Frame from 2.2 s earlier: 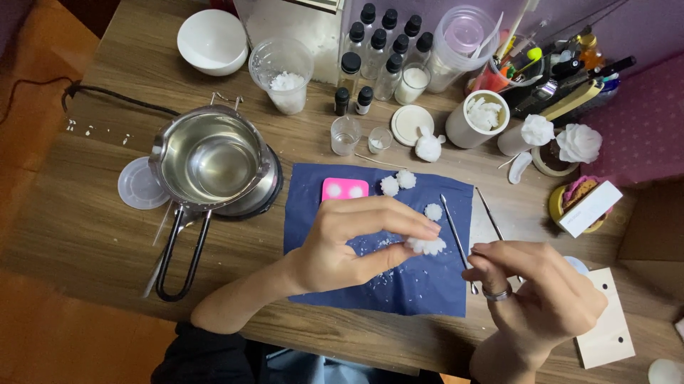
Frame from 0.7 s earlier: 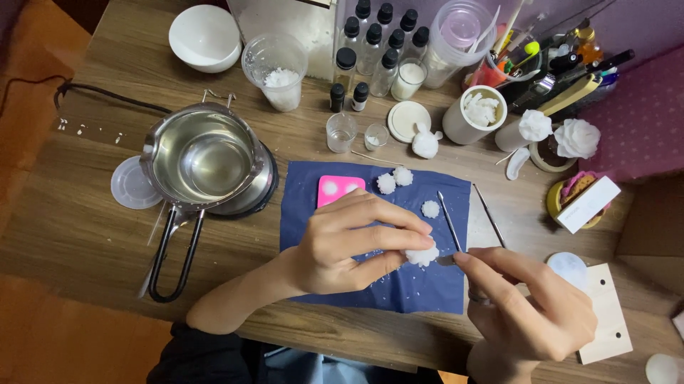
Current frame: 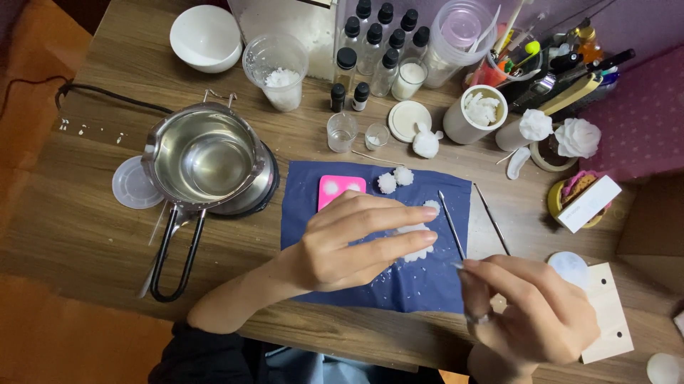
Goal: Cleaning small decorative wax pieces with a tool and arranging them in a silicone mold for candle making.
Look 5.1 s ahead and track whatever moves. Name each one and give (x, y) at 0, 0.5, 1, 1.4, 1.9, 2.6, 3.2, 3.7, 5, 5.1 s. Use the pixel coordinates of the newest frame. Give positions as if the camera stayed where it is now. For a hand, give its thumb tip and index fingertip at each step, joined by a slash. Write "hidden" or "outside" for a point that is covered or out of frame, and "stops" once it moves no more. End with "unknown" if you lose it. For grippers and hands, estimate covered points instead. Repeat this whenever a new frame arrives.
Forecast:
small metal blade: (457, 267) (438, 265) (435, 260) (442, 247) (445, 248) (440, 254) (446, 256) (436, 252) (431, 252) (429, 255)
left hand: (413, 237)/(432, 236) (407, 244)/(430, 239) (403, 238)/(425, 237) (418, 251)/(424, 219) (422, 263)/(416, 200) (419, 271)/(424, 216) (417, 266)/(420, 216) (419, 263)/(420, 221) (419, 264)/(420, 233) (417, 264)/(422, 234)
right hand: (481, 257)/(474, 262) (445, 271)/(449, 270) (442, 266)/(447, 265) (452, 254)/(453, 255) (455, 251)/(458, 251) (445, 260)/(446, 253) (453, 261)/(450, 255) (446, 251)/(444, 251) (435, 260)/(434, 258) (433, 263)/(433, 261)

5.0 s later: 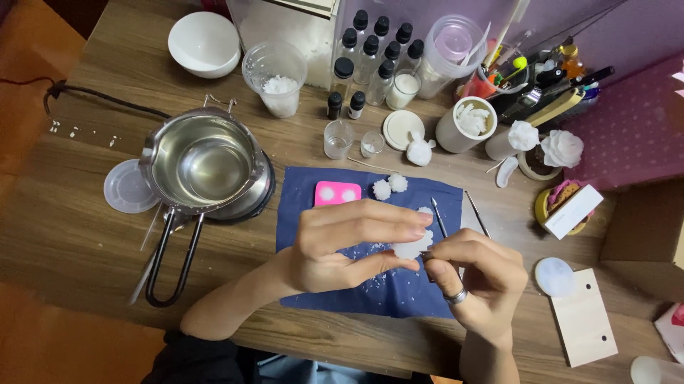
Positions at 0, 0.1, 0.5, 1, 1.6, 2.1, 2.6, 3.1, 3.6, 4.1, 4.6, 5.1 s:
white wax flower: (413, 245) (414, 247) (408, 244) (415, 241) (413, 247) (415, 251) (412, 240) (410, 241) (410, 244) (415, 249) (383, 248) (370, 210)
small metal blade: (426, 255) (425, 258) (439, 265) (432, 261) (432, 264) (431, 265) (442, 269) (429, 263) (427, 264) (427, 270) (425, 272) (396, 266)
left hand: (417, 266)/(419, 236) (415, 266)/(420, 236) (411, 257)/(417, 233) (410, 269)/(424, 220) (409, 276)/(419, 229) (413, 277)/(421, 233) (413, 269)/(418, 223) (416, 270)/(414, 224) (415, 271)/(413, 227) (418, 274)/(417, 233) (388, 266)/(392, 236) (373, 223)/(372, 200)
right hand: (432, 263)/(430, 261) (429, 265)/(428, 264) (445, 269)/(445, 270) (436, 268)/(439, 270) (437, 269)/(439, 269) (435, 268)/(433, 264) (445, 273)/(442, 269) (432, 267)/(435, 274) (431, 269)/(434, 273) (435, 269)/(431, 270) (425, 270)/(434, 277) (406, 266)/(409, 269)

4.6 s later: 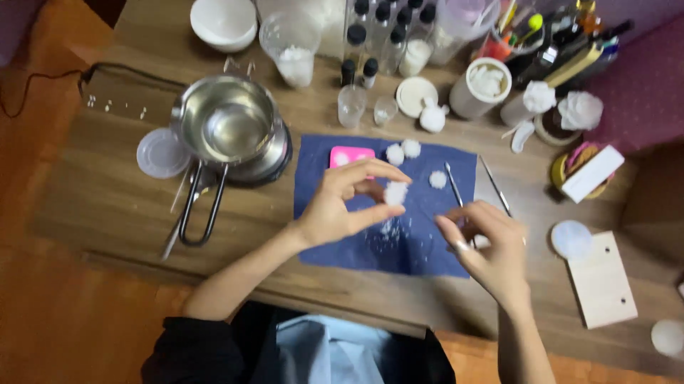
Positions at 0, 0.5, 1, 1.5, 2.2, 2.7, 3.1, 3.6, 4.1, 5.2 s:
white wax flower: (395, 193) (384, 174) (396, 155) stops
white wax flower: (437, 179) (437, 179) (437, 179) (439, 183) (403, 154) (406, 166) (407, 166) (369, 211) (347, 236) (347, 236)
small metal blade: (436, 220) (410, 227) (422, 220) (430, 245) (432, 215) (435, 177) (427, 198) (422, 212) stops
pink silicone mold: (351, 160) (351, 160) (351, 160) (351, 160) (351, 160) (351, 160) (351, 160) (351, 160) (356, 171) (391, 187)
left hand: (400, 210)/(404, 180) (386, 187)/(386, 162) (396, 167)/(395, 143) (436, 190)/(442, 172) (399, 164)/(390, 139) (407, 171)/(400, 150) (407, 178)/(405, 160) (354, 237)/(354, 234) (356, 203)/(364, 145) (375, 172)/(383, 171)
right hand: (436, 219)/(445, 226) (420, 229)/(423, 231) (429, 223)/(429, 225) (436, 249)/(436, 247) (467, 178)/(469, 176) (442, 192)/(451, 186) (471, 184)/(471, 185) (425, 218)/(430, 218) (407, 209)/(412, 202) (409, 183)/(403, 178)

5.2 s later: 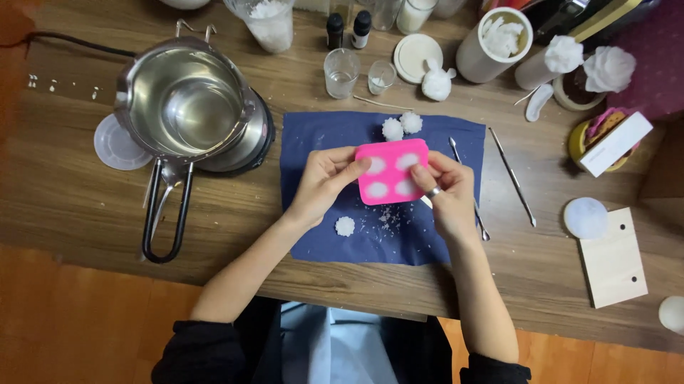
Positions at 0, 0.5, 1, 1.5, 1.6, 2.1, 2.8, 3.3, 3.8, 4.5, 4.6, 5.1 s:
pink silicone mold: (392, 172) (380, 178) (381, 180) (379, 201) (370, 188) (375, 195) (377, 172) (393, 185) (398, 187) (393, 183) stops
white wax flower: hidden hidden hidden hidden hidden hidden hidden (375, 181) (379, 183) (393, 175) stops
left hand: (373, 157)/(383, 154) (373, 164)/(378, 159) (381, 175)/(378, 176) (381, 190)/(386, 176) (375, 176)/(379, 167) (380, 174)/(383, 174) (370, 163)/(372, 158) (374, 164)/(380, 169) (375, 165)/(381, 170) (382, 171)/(385, 173) (379, 168)/(384, 174) (375, 163)/(387, 170)
right hand: (413, 165)/(405, 159) (405, 174)/(400, 168) (424, 167)/(416, 178) (395, 186)/(395, 176) (391, 193)/(394, 171) (398, 189)/(398, 183) (389, 191)/(392, 174) (388, 183)/(396, 187) (395, 187)/(404, 188) (407, 173)/(405, 174) (410, 172)/(407, 174) (413, 172)/(410, 174)

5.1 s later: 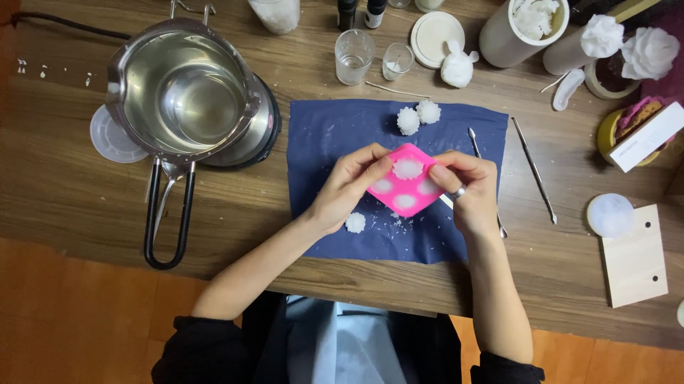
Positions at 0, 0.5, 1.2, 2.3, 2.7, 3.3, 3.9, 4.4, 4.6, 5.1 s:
pink silicone mold: (406, 180) (396, 178) (410, 149) (406, 144) (403, 146) (398, 152) (400, 162) (398, 168) stops
white wax flower: (407, 169) (391, 170) (395, 162) (398, 162) (398, 163) (397, 170) (401, 173) (406, 175) stops
left hand: (390, 158)/(403, 165) (387, 154)/(395, 152) (387, 155)/(392, 145) (382, 150)/(375, 126) (378, 151)/(357, 106) (376, 154)/(360, 99) (377, 150)/(355, 100) (382, 155)/(361, 107) (384, 156)/(363, 107) (389, 160)/(364, 108)
right hand: (430, 166)/(426, 168) (409, 167)/(422, 155) (394, 167)/(411, 148) (394, 171)/(409, 145) (390, 174)/(408, 143) (385, 182)/(402, 149) (387, 184)/(399, 160) (388, 189)/(407, 164) (389, 189)/(409, 166) (388, 187)/(408, 158)

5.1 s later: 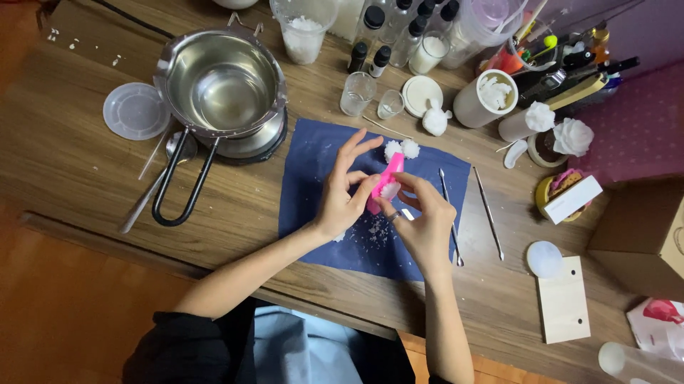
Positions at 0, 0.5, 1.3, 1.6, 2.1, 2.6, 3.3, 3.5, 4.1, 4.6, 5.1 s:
pink silicone mold: (386, 181) (386, 180) (375, 179) (369, 164) (370, 160) (373, 162) (384, 183) (387, 198) (389, 196) (386, 200) (391, 178)
white wax flower: (390, 190) (390, 188) (452, 165) (443, 172) (427, 174) (432, 171) stops
left hand: (375, 174)/(363, 127) (373, 174)/(363, 125) (349, 150)/(345, 129) (342, 142)/(339, 130) (341, 143)/(338, 130) (341, 144)/(339, 131) (362, 165)/(362, 145) (388, 197)/(390, 183) (380, 182)/(380, 197) (385, 193)/(382, 198) (380, 178)/(388, 183)
right hand: (371, 197)/(391, 174) (372, 196)/(388, 172) (453, 170)/(459, 149) (441, 172)/(458, 152) (438, 169)/(444, 154) (448, 166)/(446, 165) (399, 182)/(399, 168) (398, 181)/(401, 167) (397, 185)/(404, 167) (395, 183)/(400, 177) (382, 190)/(391, 175)

